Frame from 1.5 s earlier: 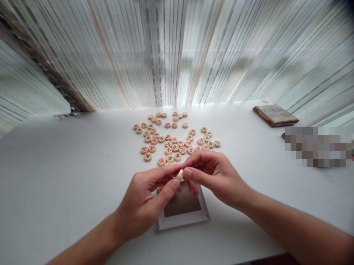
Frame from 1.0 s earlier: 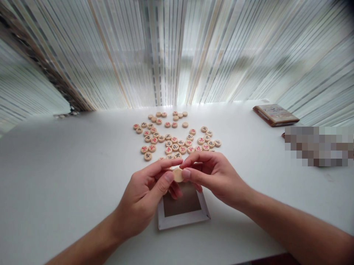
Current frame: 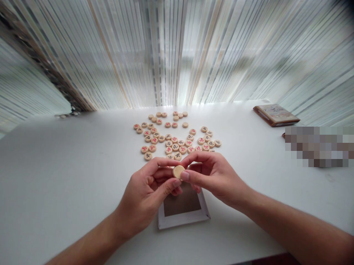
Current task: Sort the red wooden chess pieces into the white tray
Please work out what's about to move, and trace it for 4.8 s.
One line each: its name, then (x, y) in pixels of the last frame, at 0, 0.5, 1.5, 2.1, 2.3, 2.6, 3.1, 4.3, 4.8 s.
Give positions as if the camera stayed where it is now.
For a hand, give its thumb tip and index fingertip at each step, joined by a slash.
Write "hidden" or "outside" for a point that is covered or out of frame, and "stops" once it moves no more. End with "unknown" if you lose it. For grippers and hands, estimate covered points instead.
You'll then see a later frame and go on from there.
round wooden chess piece with red horse character: (179, 172) (182, 178) (182, 179) (184, 180) (182, 179) (181, 176) (177, 173) (181, 180) (185, 195)
left hand: (183, 178)/(181, 168) (178, 184)/(185, 173) (181, 186)/(185, 175) (178, 185)/(186, 175) (177, 185)/(183, 174) (179, 183)/(182, 172) (179, 181)/(180, 168) (161, 159)/(165, 151) (164, 161)/(169, 163)
right hand: (176, 184)/(180, 172) (176, 189)/(185, 176) (180, 182)/(187, 178) (176, 200)/(185, 177) (180, 197)/(184, 176) (184, 179)/(183, 175) (183, 175)/(180, 168) (185, 184)/(183, 185) (193, 197)/(192, 204)

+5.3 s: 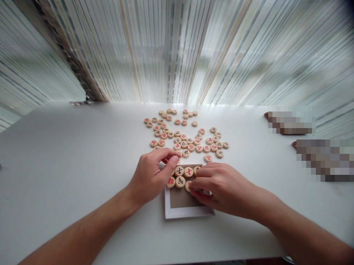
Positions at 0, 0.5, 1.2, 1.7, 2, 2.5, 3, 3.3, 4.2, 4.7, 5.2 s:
round wooden chess piece with red horse character: (163, 126) (163, 126) (163, 126) (163, 126) (163, 126) (163, 126) (163, 126) (163, 126) (165, 127) (194, 149) (186, 156)
left hand: (176, 157)/(180, 161) (178, 157)/(182, 162) (177, 158)/(182, 162) (177, 157)/(181, 162) (173, 152)/(177, 155) (150, 132)/(152, 133) (152, 137)/(155, 137) (153, 137)/(156, 137) (154, 138)/(157, 138) (175, 151)/(176, 148) (188, 162)/(186, 156)
right hand: (192, 186)/(197, 196) (192, 184)/(195, 192) (193, 184)/(193, 189) (194, 182)/(196, 187) (197, 172)/(195, 176) (203, 151)/(208, 163) (197, 146)/(196, 154) (173, 132)/(174, 136) (165, 125)/(163, 123) (192, 151)/(191, 144) (187, 161)/(188, 157)

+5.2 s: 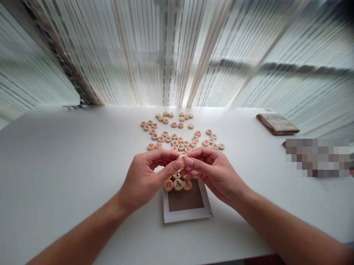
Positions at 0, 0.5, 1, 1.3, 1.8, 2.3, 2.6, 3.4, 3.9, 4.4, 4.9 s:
left hand: (185, 165)/(183, 159) (185, 163)/(184, 160) (184, 167)/(185, 166) (184, 165)/(186, 161) (190, 168)/(187, 156) (190, 170)/(187, 156) (190, 170)/(187, 156) (188, 172)/(185, 155) (187, 172)/(188, 159) (185, 165)/(186, 161) (188, 169)/(188, 156)
right hand: (184, 164)/(185, 160) (183, 167)/(186, 162) (181, 173)/(184, 166) (184, 165)/(183, 162) (185, 164)/(180, 154) (184, 164)/(179, 154) (185, 163)/(179, 153) (185, 169)/(181, 156) (184, 168)/(183, 161) (182, 167)/(180, 159) (185, 169)/(180, 156)

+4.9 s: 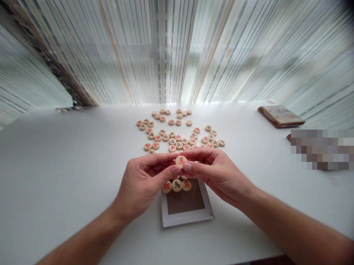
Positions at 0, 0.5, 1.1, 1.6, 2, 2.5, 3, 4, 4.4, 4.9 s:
round wooden chess piece with red horse character: (181, 162) (183, 166) (183, 164) (184, 168) (185, 168) (183, 165) (182, 164) (182, 162) (178, 159) (183, 161)
left hand: (186, 171)/(184, 156) (182, 174)/(187, 160) (184, 170)/(184, 157) (182, 172)/(187, 162) (181, 173)/(187, 164) (184, 173)/(184, 158) (183, 171)/(184, 159) (181, 169)/(178, 156) (179, 163)/(179, 154) (184, 169)/(181, 156)
right hand: (181, 171)/(177, 156) (180, 169)/(174, 162) (181, 178)/(171, 157) (181, 170)/(175, 166) (183, 179)/(177, 165) (184, 181)/(174, 155) (182, 179)/(177, 156) (180, 181)/(180, 156) (184, 162)/(179, 153) (185, 159)/(180, 153)

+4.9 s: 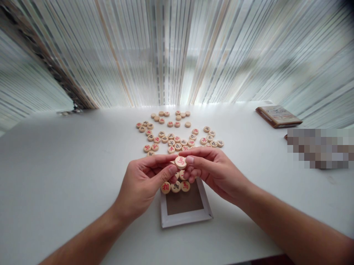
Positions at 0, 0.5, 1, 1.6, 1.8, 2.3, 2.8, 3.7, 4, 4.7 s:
round wooden chess piece with red horse character: (181, 162) (179, 165) (181, 164) (183, 172) (184, 172) (184, 171) (181, 167) (176, 163) (179, 165) (190, 187)
left hand: (182, 170)/(179, 157) (180, 168)/(178, 165) (180, 171)/(181, 157) (184, 180)/(189, 168) (185, 182)/(188, 168) (184, 180)/(186, 165) (182, 175)/(182, 162) (178, 164)/(179, 160) (182, 168)/(181, 162) (168, 157)/(172, 159)
right hand: (182, 161)/(179, 154) (180, 169)/(172, 163) (180, 169)/(172, 159) (177, 180)/(184, 176) (178, 175)/(186, 178) (179, 179)/(182, 174) (179, 182)/(176, 168) (179, 172)/(177, 162) (181, 173)/(175, 168) (192, 192)/(194, 193)

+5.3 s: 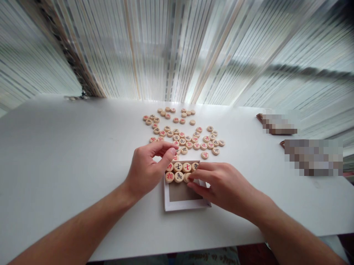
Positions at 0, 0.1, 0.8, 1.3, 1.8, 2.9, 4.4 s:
left hand: (175, 149)/(179, 150) (175, 149)/(179, 150) (173, 148)/(177, 149) (169, 143)/(172, 144) (170, 144)/(172, 145) (167, 141)/(169, 143) (157, 138)/(156, 136)
right hand: (191, 180)/(193, 185) (191, 180)/(191, 185) (195, 175)/(196, 176) (193, 181)/(190, 184) (193, 180)/(191, 185) (205, 145)/(208, 156) (197, 136)/(192, 133)

